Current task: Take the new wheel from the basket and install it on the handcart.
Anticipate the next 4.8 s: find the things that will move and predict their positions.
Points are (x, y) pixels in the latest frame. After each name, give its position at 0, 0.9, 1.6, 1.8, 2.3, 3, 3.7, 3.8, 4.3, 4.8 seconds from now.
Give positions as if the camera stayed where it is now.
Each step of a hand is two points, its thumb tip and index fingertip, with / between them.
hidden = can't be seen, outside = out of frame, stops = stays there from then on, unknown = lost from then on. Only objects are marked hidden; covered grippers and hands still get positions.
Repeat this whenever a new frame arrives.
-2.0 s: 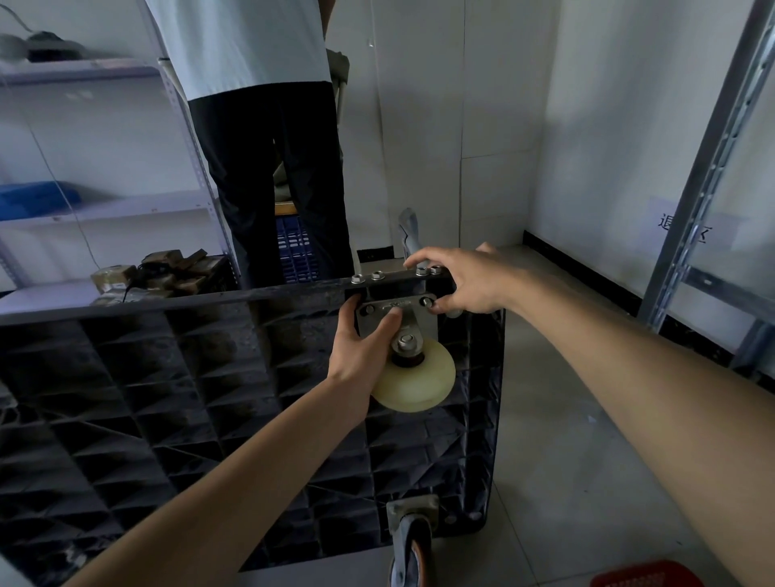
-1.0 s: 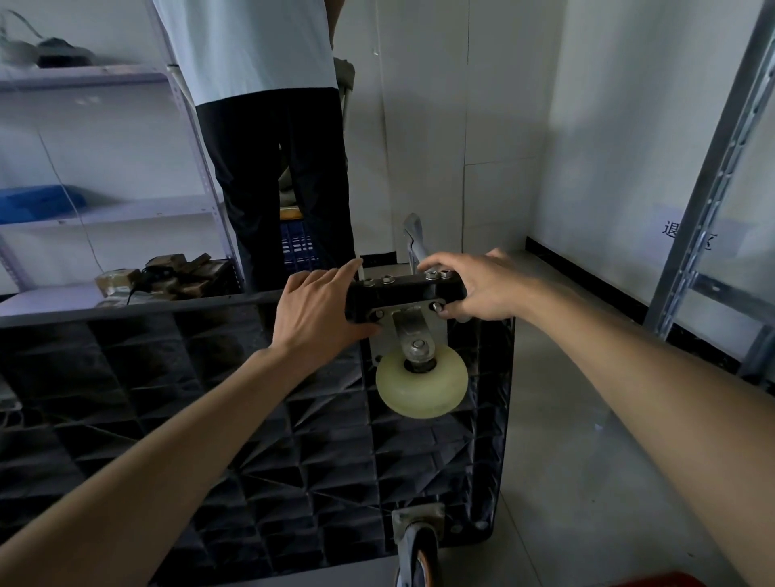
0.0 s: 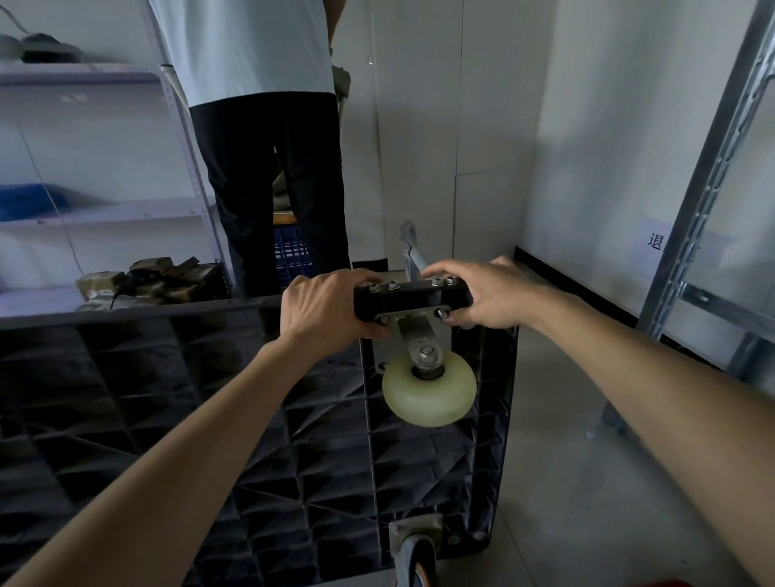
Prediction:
small steel nut: (449, 282) (449, 282) (452, 279) (458, 281) (458, 312) (441, 314) stops
right hand: (439, 315)/(425, 268) (451, 315)/(438, 258) (456, 283)/(440, 261) (462, 288)/(447, 266) (459, 320)/(447, 300) (446, 325)/(435, 303) (442, 322)/(441, 308) stops

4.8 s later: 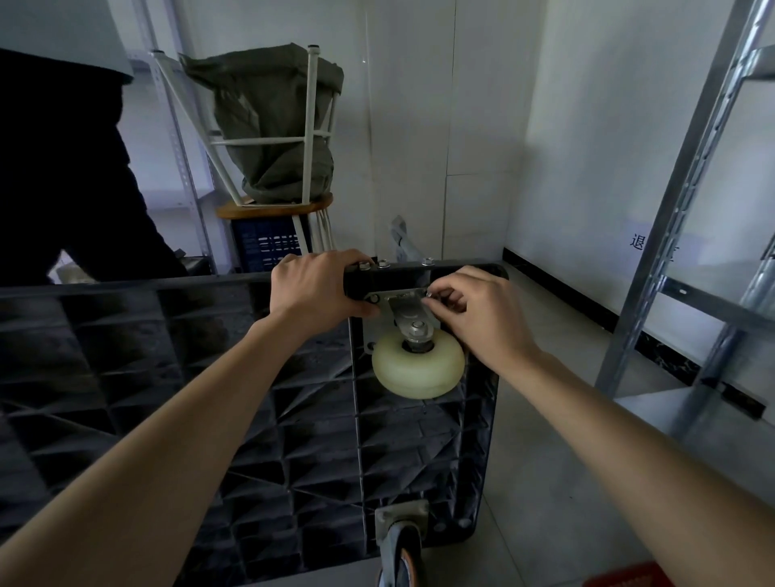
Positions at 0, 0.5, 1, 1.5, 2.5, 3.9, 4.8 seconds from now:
right hand: (428, 299)/(432, 291) (440, 316)/(444, 296) (435, 313)/(444, 300) (433, 313)/(439, 294) (428, 305)/(441, 287) (438, 301)/(434, 287) (438, 300)/(437, 289)

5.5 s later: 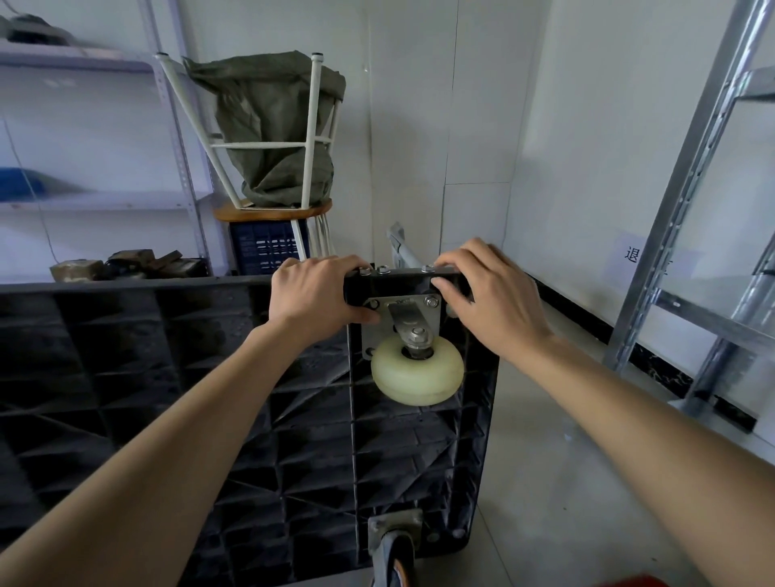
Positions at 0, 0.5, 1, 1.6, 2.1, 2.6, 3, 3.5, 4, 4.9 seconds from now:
small steel nut: (426, 267) (427, 269) (403, 285) (431, 268) stops
left hand: (386, 311)/(366, 261) (375, 309)/(367, 260) (376, 309)/(368, 261) (377, 310)/(364, 266) (377, 312)/(365, 268) (378, 313)/(366, 265) (378, 318)/(361, 273) (374, 312)/(355, 263) (360, 321)/(334, 267) outside
right hand: (440, 280)/(447, 265) (428, 271)/(427, 265) (402, 294)/(396, 278) (432, 268)/(430, 263) (432, 278)/(426, 249) (475, 313)/(473, 272) (506, 439)/(495, 404) (452, 577)/(442, 539) (443, 566)/(434, 527) outside

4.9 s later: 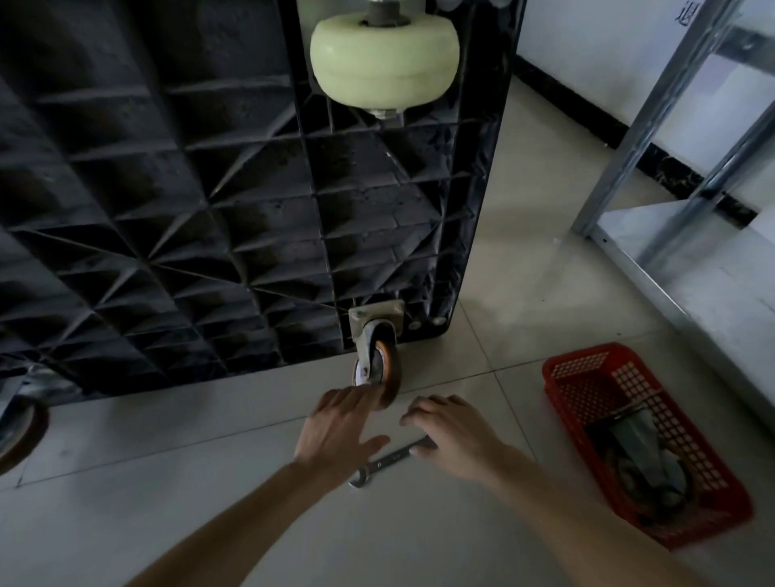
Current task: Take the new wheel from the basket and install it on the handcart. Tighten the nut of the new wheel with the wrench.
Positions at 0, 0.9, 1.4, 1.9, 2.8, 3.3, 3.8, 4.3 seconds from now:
steel open-end wrench: (394, 458) (396, 437) (476, 341) (520, 284) outside outside outside outside
left hand: (388, 446)/(381, 395) (393, 434)/(392, 431) (438, 347)/(441, 351) (485, 310)/(488, 311) outside outside outside outside
right hand: (406, 444)/(396, 412) (411, 419)/(404, 415) (483, 333)/(512, 312) (519, 251)/(498, 264) outside outside outside outside

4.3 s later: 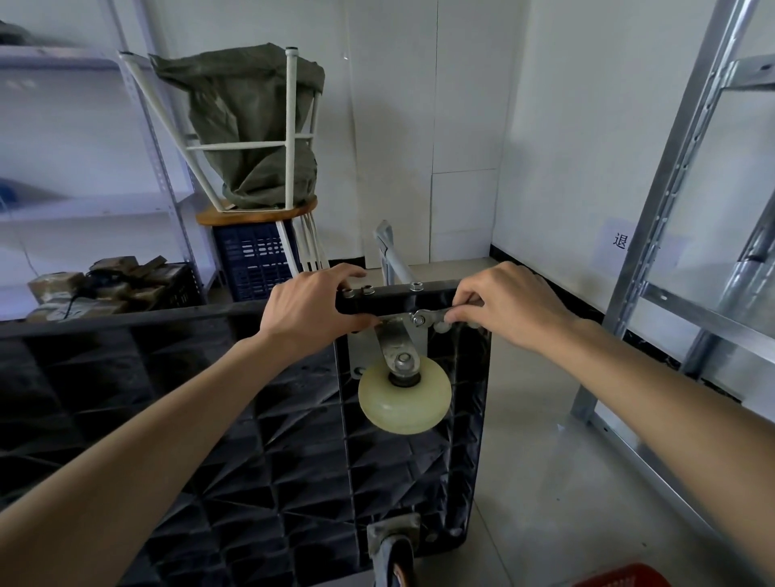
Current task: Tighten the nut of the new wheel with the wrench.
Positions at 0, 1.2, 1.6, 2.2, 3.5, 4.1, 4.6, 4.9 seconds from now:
steel open-end wrench: (470, 313) (455, 365) (476, 340) (470, 319) (470, 321) (466, 318) (464, 307) (460, 306)
right hand: (442, 317)/(456, 312) (434, 344)/(441, 366) (446, 336)/(460, 345) (437, 321)/(454, 324) (445, 319)/(461, 318) (437, 322)/(454, 318) (439, 311)/(448, 303) (435, 307)/(448, 297)

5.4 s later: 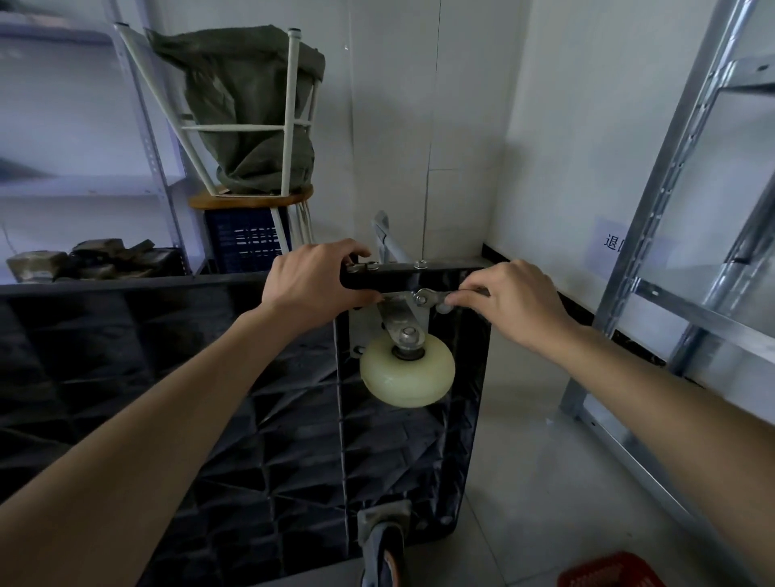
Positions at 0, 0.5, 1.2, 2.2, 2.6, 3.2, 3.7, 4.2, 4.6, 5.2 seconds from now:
steel open-end wrench: (470, 301) (482, 292) (504, 369) outside outside outside hidden hidden hidden hidden
left hand: (381, 288)/(366, 244) (380, 287)/(366, 245) (333, 349)/(304, 270) outside outside outside (382, 466)/(379, 404) (358, 283)/(342, 245) (349, 291)/(329, 232) (353, 298)/(333, 265)
right hand: (441, 293)/(453, 301) (457, 293)/(470, 296) (479, 367)/(499, 372) outside outside outside (505, 445)/(502, 428) (410, 274)/(408, 255) (377, 269)/(377, 230) (349, 273)/(344, 256)

